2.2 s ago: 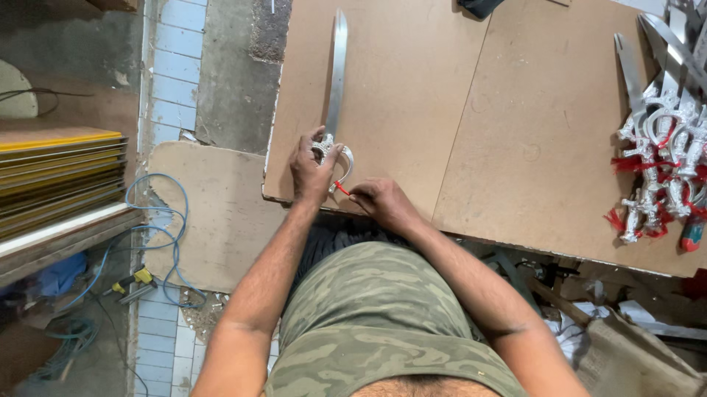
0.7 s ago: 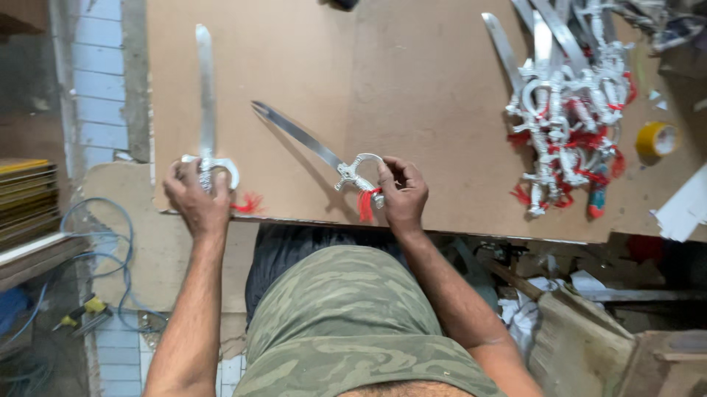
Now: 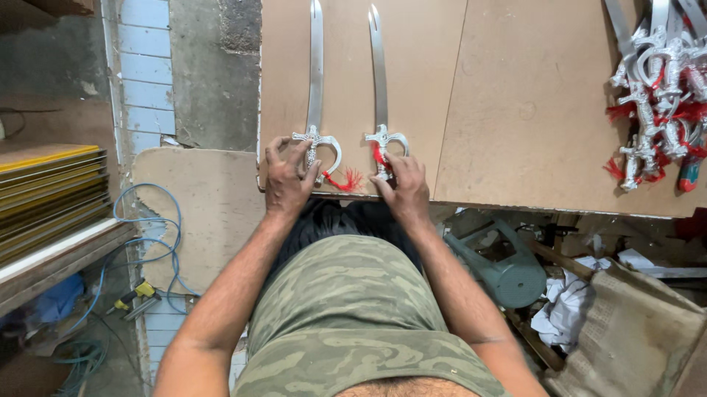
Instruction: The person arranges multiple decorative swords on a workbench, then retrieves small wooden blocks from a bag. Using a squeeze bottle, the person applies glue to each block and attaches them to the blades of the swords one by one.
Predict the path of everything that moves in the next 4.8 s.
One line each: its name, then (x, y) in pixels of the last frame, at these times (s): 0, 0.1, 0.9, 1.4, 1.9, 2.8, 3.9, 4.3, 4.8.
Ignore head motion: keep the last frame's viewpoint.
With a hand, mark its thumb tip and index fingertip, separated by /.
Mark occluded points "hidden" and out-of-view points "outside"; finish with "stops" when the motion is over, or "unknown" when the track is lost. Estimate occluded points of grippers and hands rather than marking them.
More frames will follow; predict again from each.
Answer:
silver sword with red tassel: (380, 94) (370, 98) (355, 97) (357, 100) (352, 95) (353, 96) (353, 96) (353, 96) (346, 93)
silver sword with red tassel: hidden hidden hidden hidden hidden (549, 80) (409, 107) (401, 103) (398, 99)
left hand: (318, 165)/(308, 140) (316, 163)/(306, 138) (313, 163)/(302, 139) (350, 187)/(346, 156) (352, 192)/(354, 172) (452, 174)/(441, 153) (358, 190)/(361, 169) (359, 189)/(360, 169) (312, 166)/(297, 150)
right hand: (373, 179)/(387, 153) (358, 184)/(371, 157) (364, 185)/(366, 178) (368, 186)/(371, 172) (387, 182)/(386, 165) (529, 138)/(529, 130) (394, 155)/(401, 160) (387, 158)/(396, 161) (338, 172)/(341, 132)

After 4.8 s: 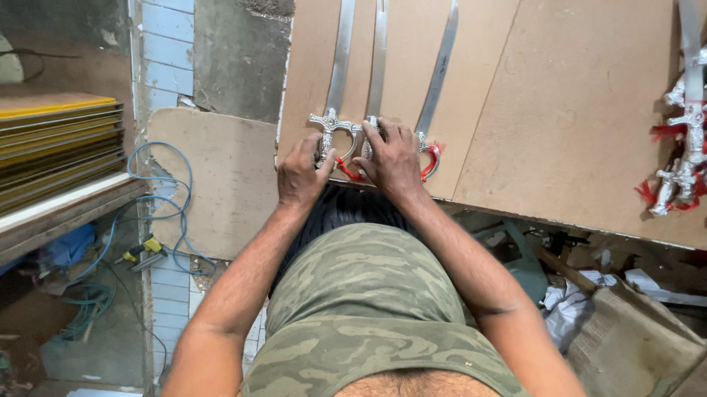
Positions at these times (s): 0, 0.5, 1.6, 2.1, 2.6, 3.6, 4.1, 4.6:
silver sword with red tassel: (337, 77) (321, 79) (319, 73) stops
silver sword with red tassel: (434, 90) (434, 90) (419, 102) stops
silver sword with red tassel: hidden hidden hidden hidden hidden (498, 98) (462, 106) (468, 103)
left hand: (332, 152)/(318, 134) (318, 154)/(304, 136) (365, 182)/(373, 166) (361, 188)/(375, 162) (419, 185)/(427, 156) (419, 169)/(417, 152) (416, 186)/(419, 170) (425, 187)/(424, 171)
right hand: (357, 162)/(366, 121) (352, 137)/(358, 122) (396, 173)/(415, 142) (409, 169)/(446, 136) (671, 136)/outside (483, 177)/(491, 167) (438, 173)/(450, 172) (474, 172)/(489, 169)

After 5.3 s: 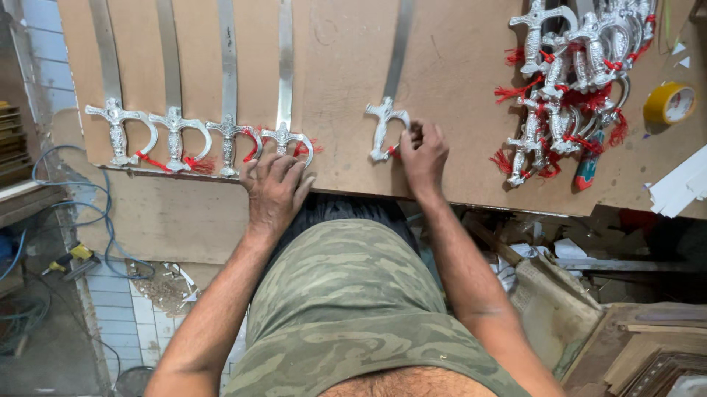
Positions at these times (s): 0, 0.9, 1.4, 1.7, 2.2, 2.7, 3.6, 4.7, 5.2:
silver sword with red tassel: (394, 72) (342, 98) stops
silver sword with red tassel: hidden hidden hidden (529, 11) (395, 110) (393, 104) stops
silver sword with red tassel: hidden hidden hidden hidden hidden hidden hidden (422, 112) (443, 120)
left hand: (309, 180)/(302, 163) (307, 189)/(303, 169) (347, 189)/(336, 177) (357, 195)/(345, 179) (359, 193)/(353, 177) (329, 208)/(324, 190) (371, 204)/(368, 184) (427, 197)/(413, 176) (437, 202)/(432, 181)
right hand: (404, 128)/(411, 122) (359, 162)/(367, 154) (576, 56)/(605, 41) (521, 91)/(533, 83) (383, 178)/(390, 175) (371, 170)/(385, 169) (468, 126)/(497, 108) (445, 155)/(465, 147) (453, 165)/(461, 158)

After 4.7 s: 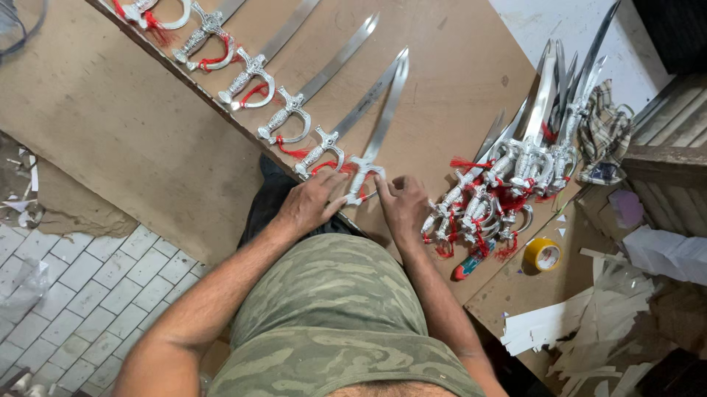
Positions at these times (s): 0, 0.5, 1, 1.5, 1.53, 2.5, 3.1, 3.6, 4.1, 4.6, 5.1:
silver sword with red tassel: (380, 130) (391, 150) (379, 151) (381, 154) (380, 155) (388, 149) stops
silver sword with red tassel: hidden hidden hidden hidden hidden hidden hidden hidden (479, 166) (426, 178) (418, 175)
left hand: (343, 201)/(343, 175) (349, 213)/(355, 189) (305, 217)/(297, 199) (330, 220)/(329, 195) (331, 221)/(332, 195) (248, 111)/(223, 71) (314, 172)/(307, 146) (337, 190)/(335, 168) (360, 207)/(369, 191) (346, 210)/(356, 198) (346, 213)/(355, 201)
right hand: (377, 179)/(396, 186) (379, 195)/(388, 195) (367, 197)/(372, 199) (370, 196)/(376, 201) (371, 195)/(377, 200) (388, 198)/(401, 198) (454, 188)/(481, 173) (450, 205)/(470, 200) (427, 208)/(440, 215) (365, 226)/(385, 227) (357, 228)/(379, 229)

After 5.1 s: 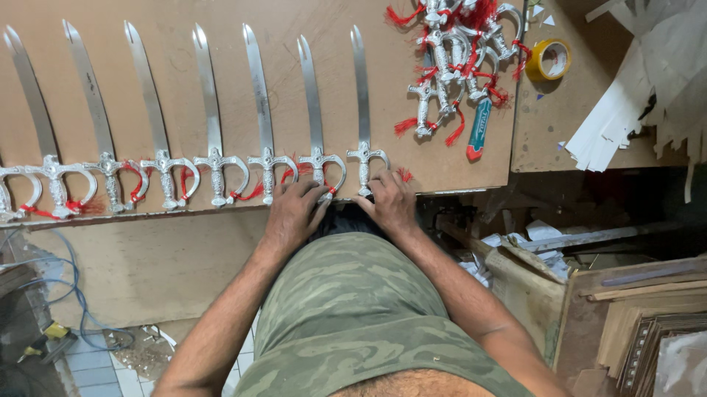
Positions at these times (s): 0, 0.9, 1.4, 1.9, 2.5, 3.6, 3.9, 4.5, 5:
silver sword with red tassel: hidden hidden (424, 92) (418, 102) (412, 117) (399, 117) stops
silver sword with red tassel: (428, 66) (430, 62) (395, 152) (346, 109) (313, 130) (266, 146) (261, 144) (278, 137) (379, 108)
left hand: (327, 204)/(325, 187) (428, 118)/(409, 99) (394, 191)/(379, 169) (355, 189)/(336, 163) (321, 205)/(305, 178) (287, 216)/(273, 196) (284, 218)/(268, 197) (294, 217)/(277, 193) (376, 197)/(364, 170)
right hand: (354, 201)/(370, 187) (428, 59)/(432, 30) (452, 64)/(461, 40) (406, 150)/(423, 144) (417, 160)/(414, 149) (362, 208)/(353, 170) (389, 208)/(401, 155) (396, 205)/(406, 153) (456, 147)/(503, 111)

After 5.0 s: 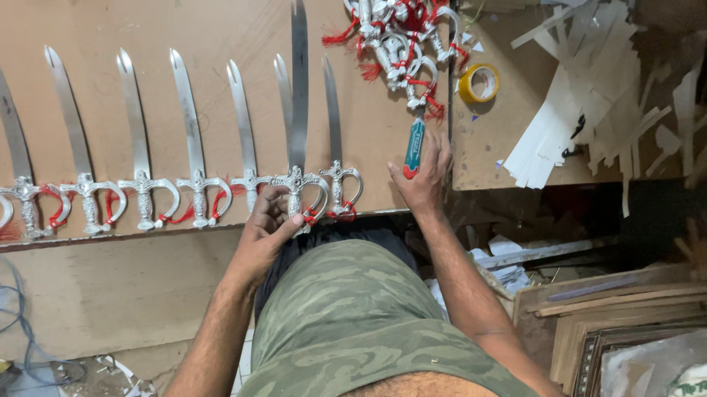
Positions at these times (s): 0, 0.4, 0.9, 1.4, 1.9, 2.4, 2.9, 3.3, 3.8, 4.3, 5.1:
silver sword with red tassel: (298, 130) (302, 121) (354, 129) (378, 146) (380, 140) (376, 137) (380, 132) stops
silver sword with red tassel: hidden hidden hidden hidden hidden hidden hidden hidden hidden outside (439, 147)
pile of silver swords with red tassels: (398, 39) outside outside outside stops
teal and red utility knife: (414, 147) (414, 147) (414, 147) (435, 150) (442, 141) (442, 141) (442, 123) (442, 128) (336, 63) outside hidden
left hand: (300, 219)/(290, 191) (334, 203)/(315, 180) (381, 199)/(360, 181) (385, 213)/(370, 196) (384, 205)/(372, 199) (396, 204)/(377, 192) (388, 205)/(367, 190) (355, 196)/(341, 186) (336, 192)/(327, 183) (310, 220)/(288, 214) (389, 190)/(386, 172)
right hand: (391, 167)/(430, 132) (386, 94)/(418, 29) (370, 50)/(399, 2) (422, 147)/(431, 123) (402, 208)/(385, 171) (396, 177)/(392, 166) (412, 155)/(415, 134) (433, 123)/(442, 93) (325, 28)/(320, 10) outside (421, 192)/(442, 183)

